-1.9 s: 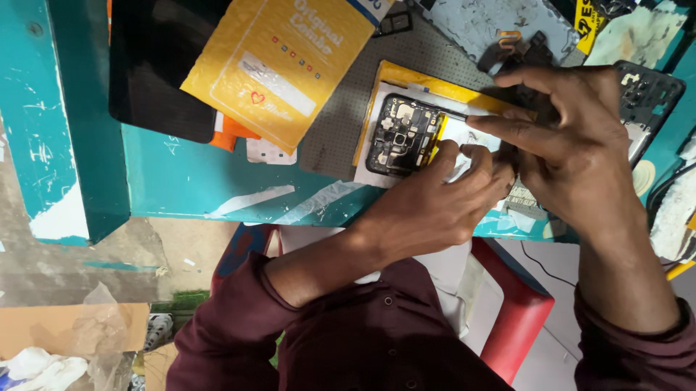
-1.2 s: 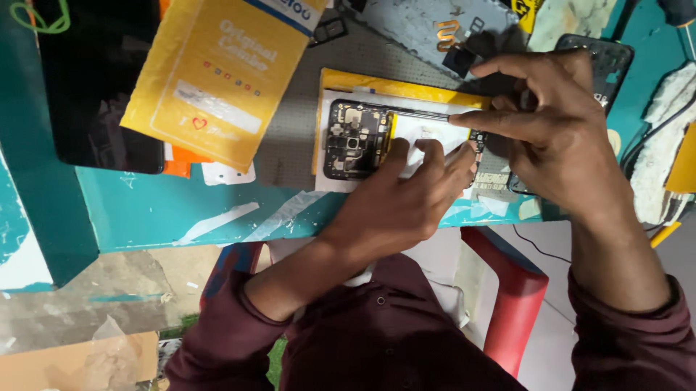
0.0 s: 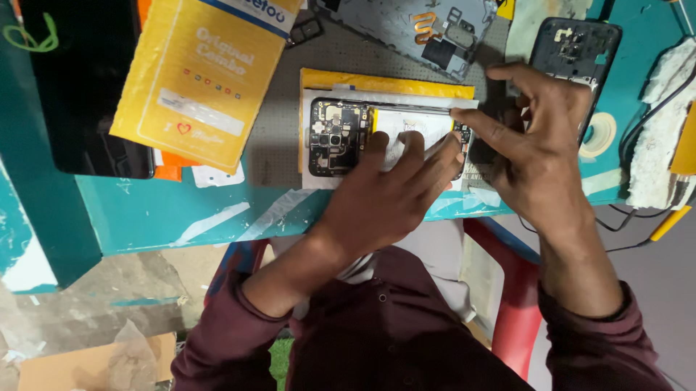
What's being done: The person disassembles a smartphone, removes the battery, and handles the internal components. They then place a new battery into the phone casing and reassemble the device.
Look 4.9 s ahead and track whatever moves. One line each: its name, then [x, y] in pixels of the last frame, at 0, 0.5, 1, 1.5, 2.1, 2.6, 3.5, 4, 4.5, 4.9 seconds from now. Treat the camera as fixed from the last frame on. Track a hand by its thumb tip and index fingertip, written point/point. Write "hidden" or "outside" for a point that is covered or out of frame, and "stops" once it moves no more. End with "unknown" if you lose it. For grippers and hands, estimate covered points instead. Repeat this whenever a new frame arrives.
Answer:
dark phone back housing with silver panel: [571, 71] [571, 71] [571, 71] [571, 71] [571, 71] [571, 71] [571, 71] [553, 93] [550, 92] [548, 104]
left hand: [428, 191]/[447, 153] [448, 189]/[458, 159] [447, 185]/[453, 155] [445, 187]/[454, 155] [448, 204]/[463, 171] [443, 185]/[461, 153] [421, 192]/[443, 182] [450, 253]/[454, 246] [430, 255]/[440, 252] [473, 227]/[476, 198]
right hand: [483, 142]/[457, 112] [483, 155]/[459, 122] [474, 174]/[454, 137] [477, 183]/[460, 149] [474, 201]/[464, 163] [497, 191]/[485, 151] [611, 161]/[631, 141] [569, 155]/[595, 140] [570, 149]/[577, 137] [572, 163]/[572, 154]

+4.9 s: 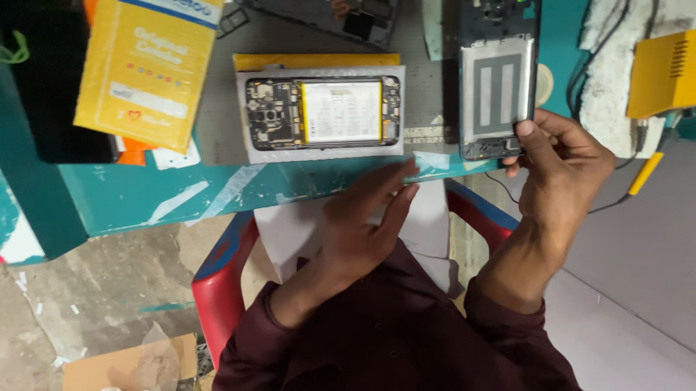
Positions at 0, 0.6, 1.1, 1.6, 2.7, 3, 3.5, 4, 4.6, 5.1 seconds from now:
dark phone back housing with silver panel: [497, 65] [492, 78] [481, 88] [420, 114] [291, 142] [347, 143] [369, 167] [367, 175] [382, 163] [386, 160]
left hand: [414, 192]/[409, 162] [470, 167]/[453, 131] [453, 173]/[437, 138] [406, 199]/[396, 164] [319, 222]/[325, 194] [356, 220]/[363, 188] [368, 250]/[369, 221] [338, 211]/[308, 174] [341, 191]/[318, 158] [347, 196]/[315, 152]
right hand: [524, 121]/[526, 112] [517, 139]/[528, 120] [496, 161]/[508, 136] [446, 171]/[451, 142] [386, 164]/[374, 131] [385, 180]/[383, 166] [398, 204]/[396, 190] [396, 208]/[396, 195] [400, 206]/[402, 192] [404, 206]/[404, 190]

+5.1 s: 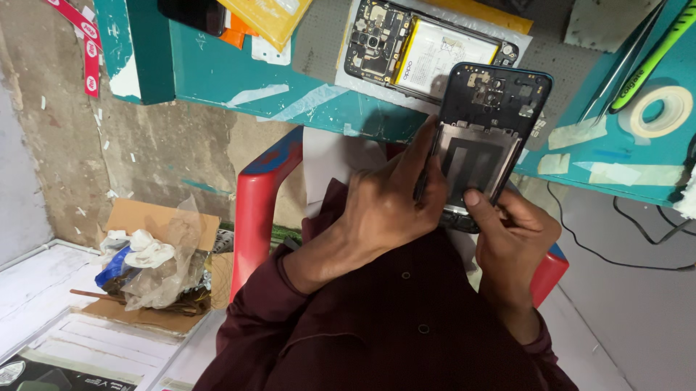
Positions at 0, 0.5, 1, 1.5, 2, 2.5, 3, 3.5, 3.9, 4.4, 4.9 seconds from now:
phone screen assembly with battery and circuit board: [430, 55] [430, 55] [430, 55] [430, 55] [419, 47] [437, 45] [429, 56] [447, 46] [476, 111] [441, 190] [420, 201]
dark phone back housing with silver panel: [485, 147] [454, 157] [378, 161] [330, 153] [313, 145] [312, 143] [338, 126] [339, 129] [330, 134] [375, 140] [386, 122]
left hand: [433, 166]/[430, 113] [406, 165]/[427, 148] [305, 128]/[404, 119] [271, 130]/[348, 113] [254, 124]/[328, 102] [249, 123]/[327, 97] [278, 105]/[346, 70] [282, 108]/[353, 83] [272, 114]/[345, 87] [325, 117]/[402, 108] [334, 133]/[425, 125]
right hand: [472, 198]/[478, 183] [463, 203]/[466, 197] [413, 201]/[415, 182] [447, 133]/[451, 118] [421, 106]/[432, 27] [441, 91]/[449, 37] [432, 102]/[434, 56] [453, 95]/[461, 34] [530, 149]/[452, 117] [487, 206]/[438, 187] [457, 207]/[433, 200]

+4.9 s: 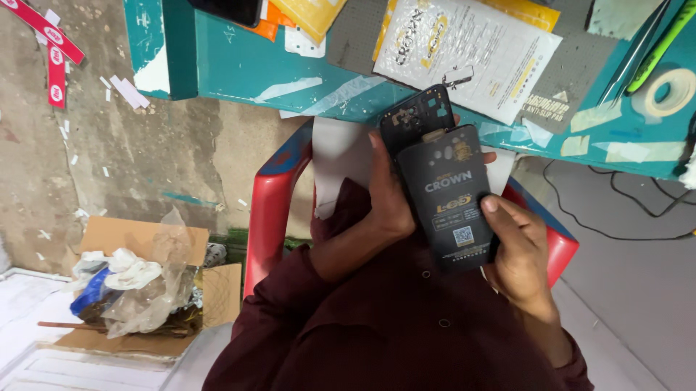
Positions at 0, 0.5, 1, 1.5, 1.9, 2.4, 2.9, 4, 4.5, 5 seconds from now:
phone screen assembly with battery and circuit board: [450, 198] [434, 191] [435, 182] [436, 179] [427, 194] [432, 184] [427, 180] [426, 181] [424, 184] [407, 198]
dark phone back housing with silver panel: [419, 122] [420, 117] [416, 115] [412, 114] [407, 121] [430, 181] [427, 180] [426, 181] [424, 184] [406, 195]
left hand: [366, 135]/[456, 123] [370, 145]/[449, 134] [367, 149]/[448, 134] [367, 144]/[451, 130] [361, 149]/[443, 129] [364, 157]/[442, 141] [363, 160]/[439, 139] [360, 162]/[438, 150] [357, 167]/[436, 143] [407, 181]/[429, 154]
right hand: [491, 201]/[464, 197] [464, 196]/[467, 175] [453, 198]/[472, 159] [415, 236]/[477, 159] [417, 251]/[467, 170] [423, 234]/[490, 164] [419, 233]/[476, 173] [420, 237]/[474, 179] [416, 245]/[476, 173] [455, 224]/[446, 206]

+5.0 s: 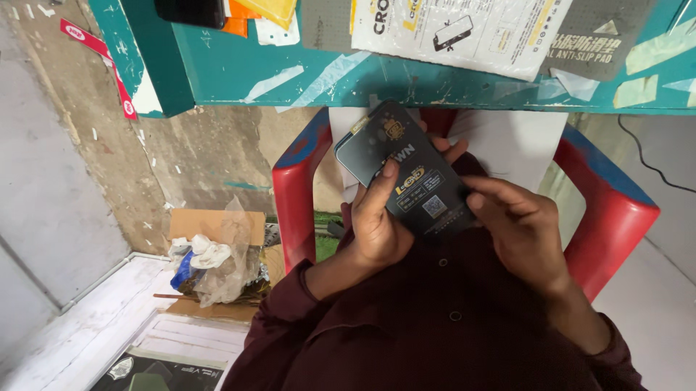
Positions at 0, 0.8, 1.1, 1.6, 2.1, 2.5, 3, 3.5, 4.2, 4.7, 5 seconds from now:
phone screen assembly with battery and circuit board: [407, 177] [427, 241] [428, 249] [425, 259] [420, 260] [420, 259] [426, 259] [426, 260] [435, 261] [439, 259] [440, 259]
dark phone back housing with silver panel: [406, 174] [428, 232] [429, 238] [425, 255] [420, 257] [419, 256] [426, 256] [426, 256] [435, 256] [440, 253] [441, 253]
left hand: [388, 162]/[420, 126] [393, 208]/[408, 203] [399, 228]/[413, 221] [404, 264]/[414, 247] [404, 266]/[412, 250] [404, 267]/[409, 252] [405, 266]/[409, 250] [406, 263]/[414, 248] [401, 259]/[408, 247] [395, 255]/[401, 243] [390, 254]/[398, 240]
right hand: [474, 200]/[464, 179] [480, 244]/[472, 225] [466, 250]/[461, 234] [460, 264]/[455, 242] [446, 267]/[445, 251] [444, 267]/[444, 252] [451, 266]/[447, 247] [449, 262]/[447, 248] [487, 260]/[475, 245] [513, 253]/[504, 237] [504, 258]/[509, 245]

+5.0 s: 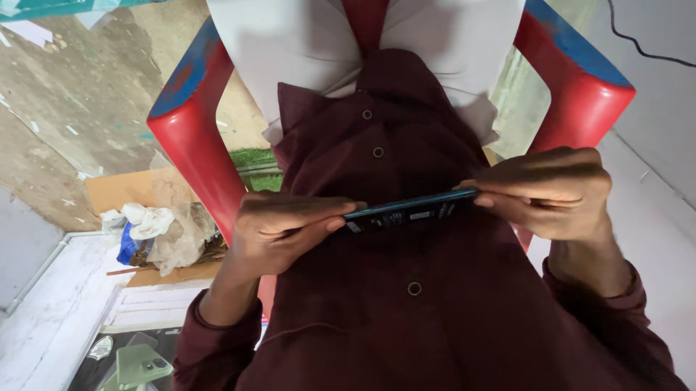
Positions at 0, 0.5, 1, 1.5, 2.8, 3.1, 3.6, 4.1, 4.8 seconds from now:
phone screen assembly with battery and circuit board: [402, 212] [400, 212] [394, 175] [414, 154] [382, 177] [390, 171] [400, 215] [406, 222] [415, 226]
dark phone back housing with silver panel: [402, 204] [399, 201] [393, 168] [412, 149] [381, 163] [393, 159] [400, 212] [406, 220] [415, 224]
left hand: [340, 219]/[345, 201] [340, 214]/[344, 200] [329, 173]/[334, 159] [352, 180]/[356, 179] [324, 142]/[342, 133] [299, 159]/[324, 151] [366, 236]/[368, 202] [374, 237]/[370, 211] [387, 239]/[382, 215]
right hand: [480, 193]/[485, 177] [485, 188]/[480, 172] [478, 131]/[471, 118] [487, 97]/[472, 92] [427, 184]/[428, 148] [431, 194]/[432, 158] [435, 232]/[429, 194] [439, 232]/[437, 200] [442, 235]/[441, 205]

